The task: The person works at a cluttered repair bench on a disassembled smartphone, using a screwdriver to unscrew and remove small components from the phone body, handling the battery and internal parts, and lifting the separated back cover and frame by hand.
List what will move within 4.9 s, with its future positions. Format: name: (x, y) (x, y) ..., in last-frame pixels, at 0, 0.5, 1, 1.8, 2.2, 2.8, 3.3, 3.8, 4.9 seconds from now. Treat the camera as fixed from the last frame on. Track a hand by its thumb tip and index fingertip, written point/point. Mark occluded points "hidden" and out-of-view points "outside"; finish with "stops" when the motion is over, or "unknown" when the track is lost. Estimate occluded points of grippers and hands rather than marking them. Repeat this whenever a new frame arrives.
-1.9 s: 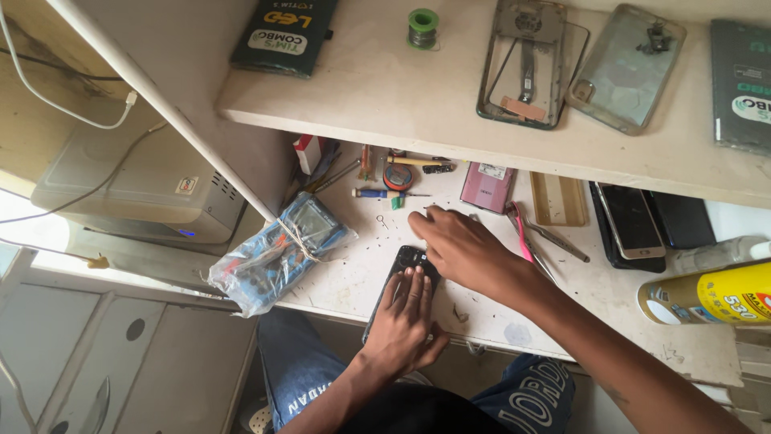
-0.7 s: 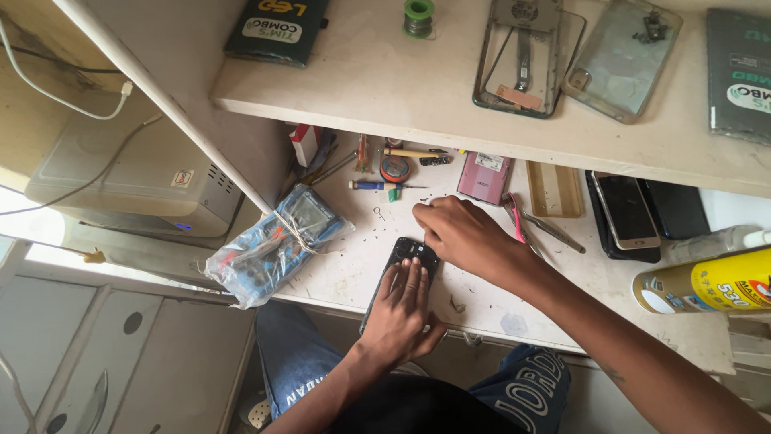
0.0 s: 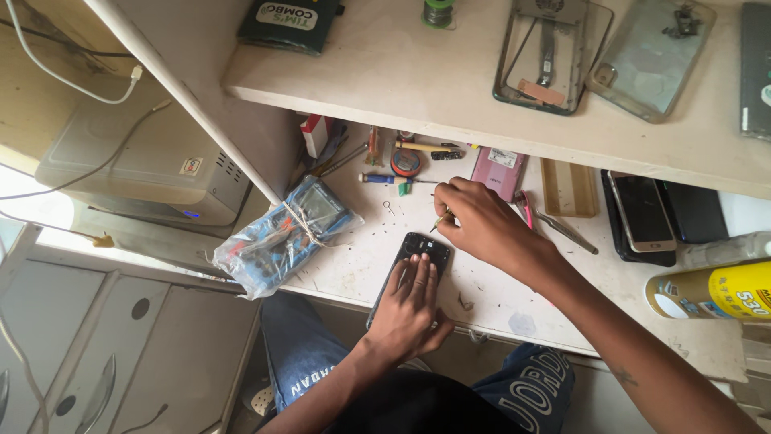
right hand: (440, 222)/(447, 212) (435, 228)/(440, 217) (428, 228)/(433, 225) (423, 227)/(406, 217) (423, 235)/(406, 227) (443, 230)/(439, 230) (441, 233)/(437, 234) (432, 242)/(432, 244) (436, 239)/(445, 236)

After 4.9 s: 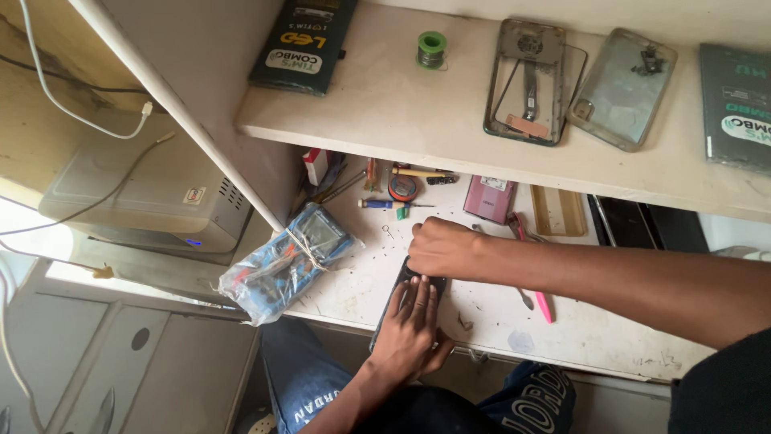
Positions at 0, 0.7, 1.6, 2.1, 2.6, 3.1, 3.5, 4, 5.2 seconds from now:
yellow-green precision screwdriver: hidden (425, 244) (434, 247) (427, 244) (420, 241) (426, 245) (419, 216) (428, 235) (434, 236)
right hand: (433, 260)/(442, 258) (403, 235)/(421, 225) (428, 247)/(435, 242) (419, 250)/(432, 243) (418, 240)/(422, 235) (418, 234)/(430, 229) (416, 235)/(419, 223) (421, 223)/(431, 219) (435, 226)/(445, 221)

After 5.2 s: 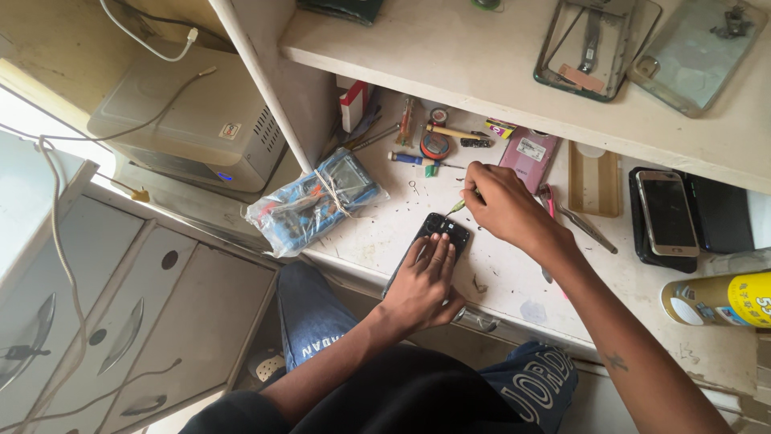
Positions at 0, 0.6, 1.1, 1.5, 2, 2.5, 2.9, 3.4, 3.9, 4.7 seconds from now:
yellow-green precision screwdriver: (461, 201) (460, 200) (442, 201) (443, 201) (442, 199) (443, 202) (442, 204) (442, 204) (441, 200) (440, 208)
right hand: (464, 191)/(475, 187) (459, 189)/(470, 186) (442, 190)/(451, 186) (444, 192)/(446, 188) (445, 187)/(448, 186) (447, 189)/(449, 187) (443, 194)/(443, 192) (434, 195)/(447, 188) (435, 189)/(442, 182) (439, 201)/(443, 196)

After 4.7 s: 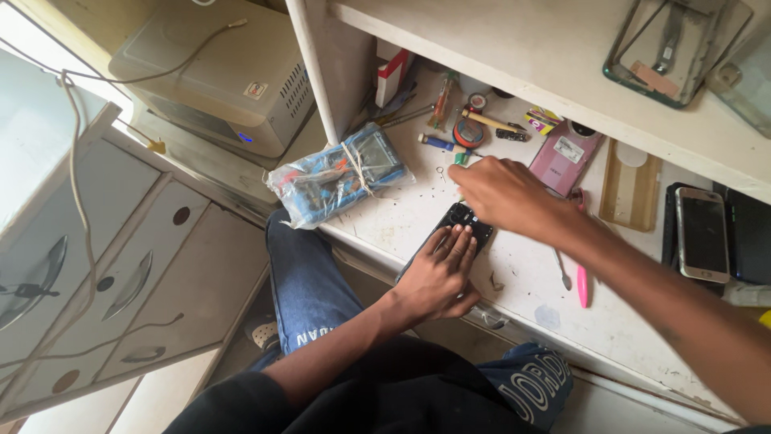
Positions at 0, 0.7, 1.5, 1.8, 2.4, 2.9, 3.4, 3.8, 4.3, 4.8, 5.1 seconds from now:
black disassembled smartphone body: (445, 246) (445, 246) (446, 248) (446, 246) (445, 252) (446, 246) (446, 247) (445, 247) (446, 257) (457, 257) (458, 256)
left hand: (473, 294)/(468, 237) (475, 296)/(469, 238) (475, 296)/(469, 237) (474, 295)/(469, 236) (474, 299)/(469, 241) (474, 295)/(469, 236) (474, 295)/(469, 237) (470, 279)/(470, 242) (466, 201)/(470, 193) (461, 200)/(453, 195) (461, 195)/(462, 185)
right hand: (463, 191)/(468, 186) (477, 199)/(483, 194) (465, 200)/(464, 200) (474, 204)/(476, 198) (469, 216)/(478, 212) (467, 202)/(460, 198) (456, 189)/(483, 191) (460, 197)/(472, 194) (445, 170)/(461, 170) (428, 166)/(449, 165) (431, 163)/(448, 164)

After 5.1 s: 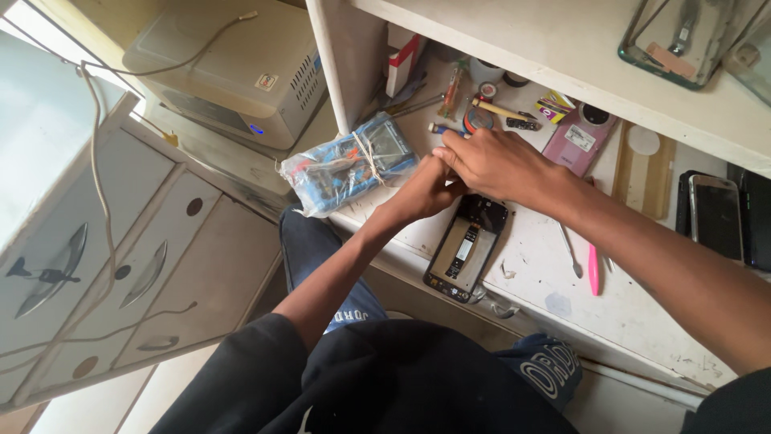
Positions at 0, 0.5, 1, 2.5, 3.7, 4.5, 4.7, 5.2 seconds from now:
black disassembled smartphone body: (467, 246) (489, 243) (486, 247) (493, 250) stops
yellow-green precision screwdriver: (469, 177) (473, 173) (482, 167) hidden hidden hidden hidden hidden
left hand: (470, 184)/(472, 175) (475, 186)/(476, 178) (482, 189)/(468, 184) (464, 184)/(463, 177) (482, 183)/(482, 162) (476, 189)/(481, 173) (476, 184)/(470, 172) (470, 183)/(469, 172)
right hand: (441, 151)/(458, 153) (465, 143)/(481, 141) (462, 240)/(489, 212) (463, 162)/(466, 155) (477, 169)/(477, 166) (469, 167)/(480, 158) (473, 167)/(478, 157) (463, 161)/(469, 149)

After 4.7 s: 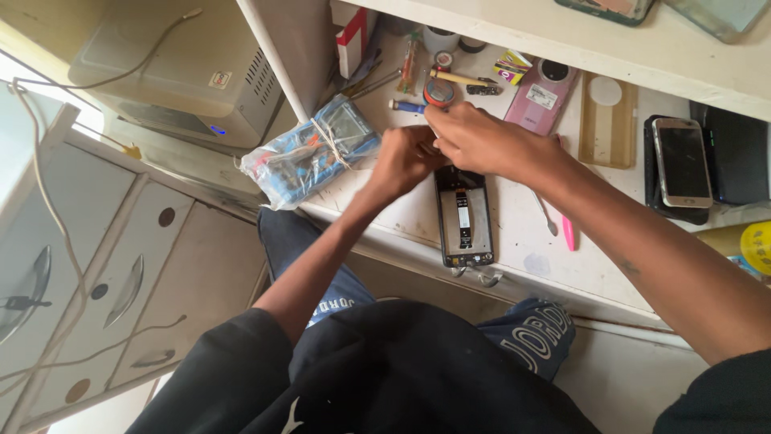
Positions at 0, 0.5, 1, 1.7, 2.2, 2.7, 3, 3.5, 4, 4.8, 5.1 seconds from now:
left hand: (445, 156)/(439, 145) (439, 156)/(438, 146) (432, 158)/(434, 147) (418, 167)/(419, 159) (420, 173)/(416, 161) (426, 167)/(422, 153) (418, 155)/(419, 150) (422, 167)/(421, 154) (440, 162)/(436, 141) (430, 155)/(428, 141) (443, 151)/(439, 130)
right hand: (438, 139)/(442, 128) (426, 134)/(432, 121) (422, 125)/(428, 117) (409, 130)/(410, 121) (408, 136)/(408, 118) (413, 136)/(423, 127) (418, 136)/(429, 121) (412, 134)/(422, 120) (425, 127)/(436, 118) (415, 122)/(435, 113) (417, 116)/(435, 99)

